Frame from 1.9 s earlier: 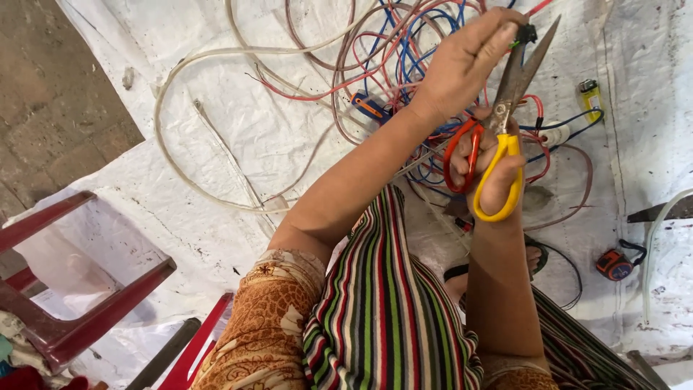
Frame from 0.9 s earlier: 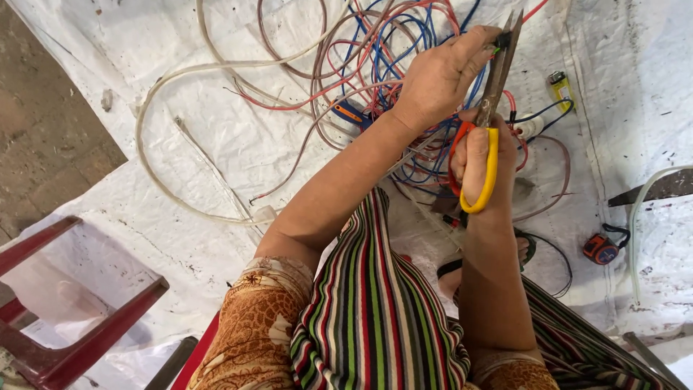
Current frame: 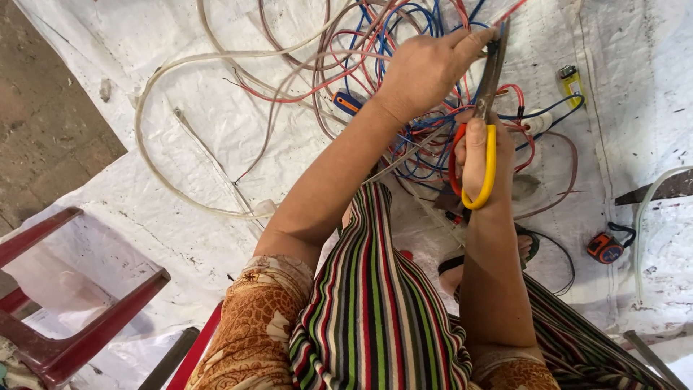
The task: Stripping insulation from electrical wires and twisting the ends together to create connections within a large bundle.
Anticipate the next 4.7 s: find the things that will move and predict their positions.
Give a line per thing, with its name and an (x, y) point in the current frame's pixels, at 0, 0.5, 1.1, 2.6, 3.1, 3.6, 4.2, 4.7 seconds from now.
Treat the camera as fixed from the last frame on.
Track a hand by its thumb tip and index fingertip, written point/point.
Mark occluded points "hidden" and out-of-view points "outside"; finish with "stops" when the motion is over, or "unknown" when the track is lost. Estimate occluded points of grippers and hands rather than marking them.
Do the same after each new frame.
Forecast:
scissors with red and yellow handles: (480, 117) (465, 121) (467, 122) hidden outside stops
red wire with black taped joint: (493, 43) (472, 51) (438, 35) outside outside outside outside outside
left hand: (475, 51)/(487, 22) (459, 69)/(448, 61) (420, 43)/(420, 39) outside outside outside outside outside
right hand: (475, 121)/(461, 122) (464, 130)/(454, 113) (463, 129)/(449, 124) unknown

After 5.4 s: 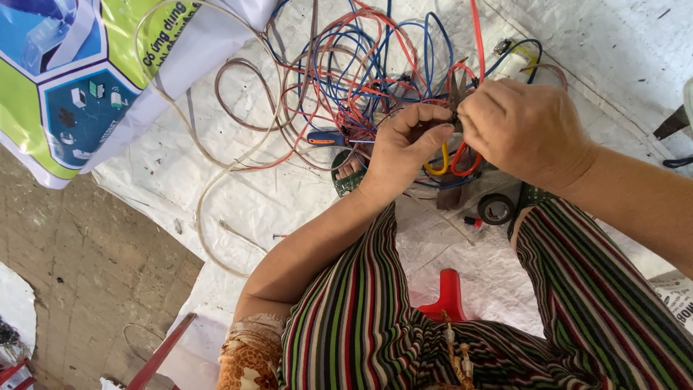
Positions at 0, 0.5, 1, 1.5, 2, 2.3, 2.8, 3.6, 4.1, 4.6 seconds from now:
red wire with black taped joint: (456, 119) (453, 135) (441, 130) (440, 129) (442, 131) (440, 132) (442, 133) (442, 136) (449, 131) (450, 132)
scrap of black tape: hidden hidden (584, 54) (626, 34) (643, 26) (622, 35) (577, 54) stops
left hand: (445, 133)/(447, 116) (441, 148)/(443, 141) (423, 137)/(434, 131) (427, 138)/(434, 133) (428, 140)/(437, 134) (426, 142)/(436, 135) (428, 142)/(438, 135) (435, 145)/(440, 133) (437, 144)/(439, 137) (437, 147)/(438, 139)
right hand: (472, 103)/(482, 114) (481, 103)/(476, 106) (601, 46)/(599, 39) (643, 25)/(642, 20) (656, 21)/(661, 28) (644, 31)/(634, 53) (628, 55)/(618, 45) (453, 125)/(458, 131) (467, 102)/(479, 114) (465, 128)/(462, 119)

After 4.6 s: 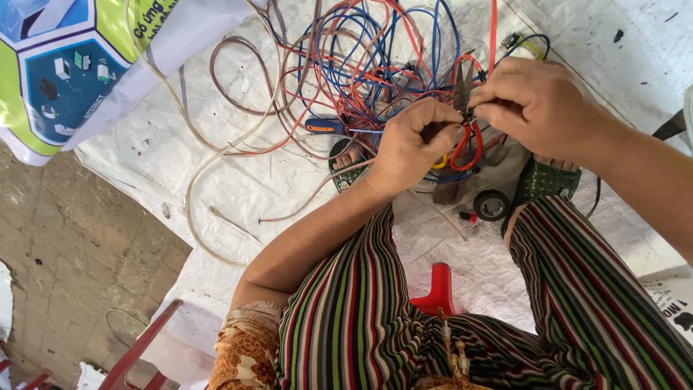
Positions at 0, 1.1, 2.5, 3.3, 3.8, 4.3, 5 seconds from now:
red wire with black taped joint: (468, 115) (448, 106) (460, 102) (467, 103) (460, 110) stops
scrap of black tape: hidden (650, 20) (577, 39) stops
left hand: (454, 131)/(455, 123) (441, 124)/(444, 100) (448, 123)/(459, 108) (454, 117)/(462, 108) (443, 124)/(452, 117) stops
right hand: (483, 112)/(481, 102) (665, 8)/(656, 8) (472, 107)/(473, 94) (491, 77)/(501, 84) (625, 12)/(634, 20) unknown

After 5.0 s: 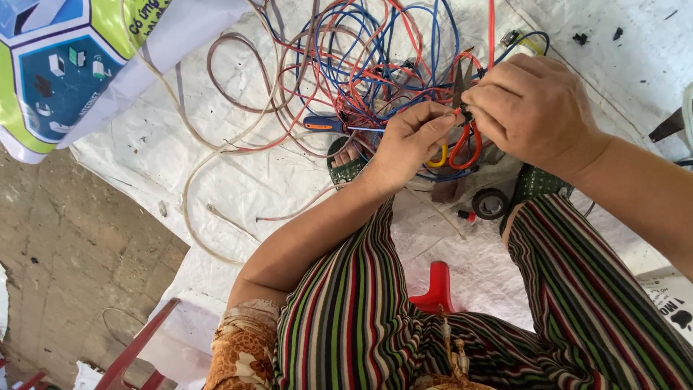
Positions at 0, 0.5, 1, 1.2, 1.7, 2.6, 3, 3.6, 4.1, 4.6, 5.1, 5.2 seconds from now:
scissors with red and yellow handles: (458, 130) (458, 130) (458, 130) (458, 130) (458, 130) (458, 130) (458, 130) (458, 130) (458, 130) (470, 122) (491, 104) (492, 103)
red wire with black taped joint: (462, 110) (471, 119) (460, 100) (455, 100) (466, 110) (460, 113) (459, 117) (470, 127) (447, 93) (436, 78) (440, 87) (440, 88)
left hand: (447, 120)/(455, 120) (453, 127)/(461, 126) (443, 113)/(452, 110) (443, 118)/(450, 111) (450, 124)/(453, 115) (454, 133)/(447, 129) (449, 135)/(445, 132) (462, 144)/(456, 140) (440, 117)/(440, 103) (421, 95)/(430, 93) (424, 100)/(434, 100) (424, 100)/(435, 101)
right hand: (477, 95)/(476, 96) (571, 18)/(579, 36) (665, 2)/(663, 5) (602, 40)/(598, 32) (486, 117)/(474, 110) (476, 123)/(478, 117) (475, 123)/(473, 120) (490, 126)/(483, 123) (495, 114)/(491, 99) (469, 170)/(456, 141) (475, 151)/(476, 125) (475, 151)/(476, 120)

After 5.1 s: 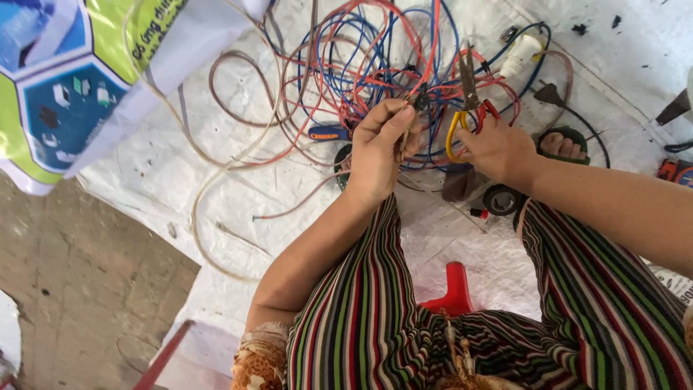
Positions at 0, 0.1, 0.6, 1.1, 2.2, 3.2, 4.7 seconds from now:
scissors with red and yellow handles: (471, 108) (472, 108) (480, 109) (480, 109) (462, 102) (477, 128) (496, 116)
red wire with black taped joint: (418, 97) (418, 99) (403, 107) (410, 112) (428, 96) (436, 83) (435, 83)
left hand: (404, 111)/(414, 110) (404, 111)/(415, 111) (395, 118)/(399, 116) (397, 123)/(399, 120) (413, 105)/(419, 112) (422, 98)/(428, 93) (426, 101)/(428, 93)
right hand: (466, 154)/(463, 128) (465, 153)/(463, 124) (512, 82)/(524, 49) (538, 60)/(517, 48) (460, 137)/(476, 93) (469, 176)/(494, 87) (497, 135)/(515, 89)

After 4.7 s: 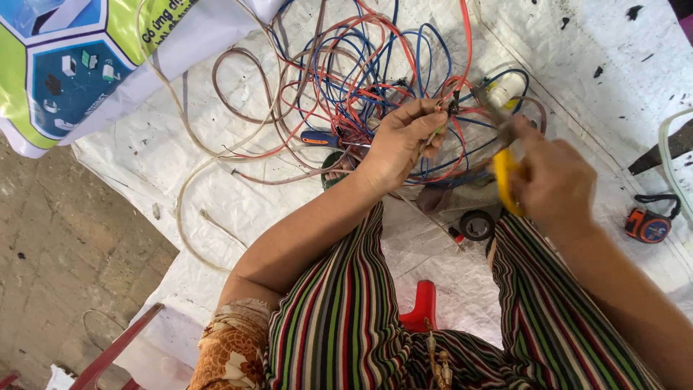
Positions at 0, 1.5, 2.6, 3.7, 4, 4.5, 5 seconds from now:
scissors with red and yellow handles: (506, 139) (479, 161) (481, 169) (501, 154) (491, 153) (491, 155) (546, 141)
red wire with black taped joint: (452, 103) (450, 122) (454, 130) (451, 123) (450, 126) (445, 128) (459, 125)
left hand: (441, 118)/(444, 111) (444, 136)/(445, 121) (446, 139)/(447, 134) (444, 134)/(442, 127) (439, 144)/(448, 129) (440, 146)/(450, 132) (448, 138)/(457, 128)
right hand: (500, 163)/(522, 123) (460, 214)/(483, 135) (476, 217)/(474, 160) (469, 203)/(511, 123) (472, 195)/(499, 130) (489, 179)/(500, 134) (514, 166)/(542, 121)

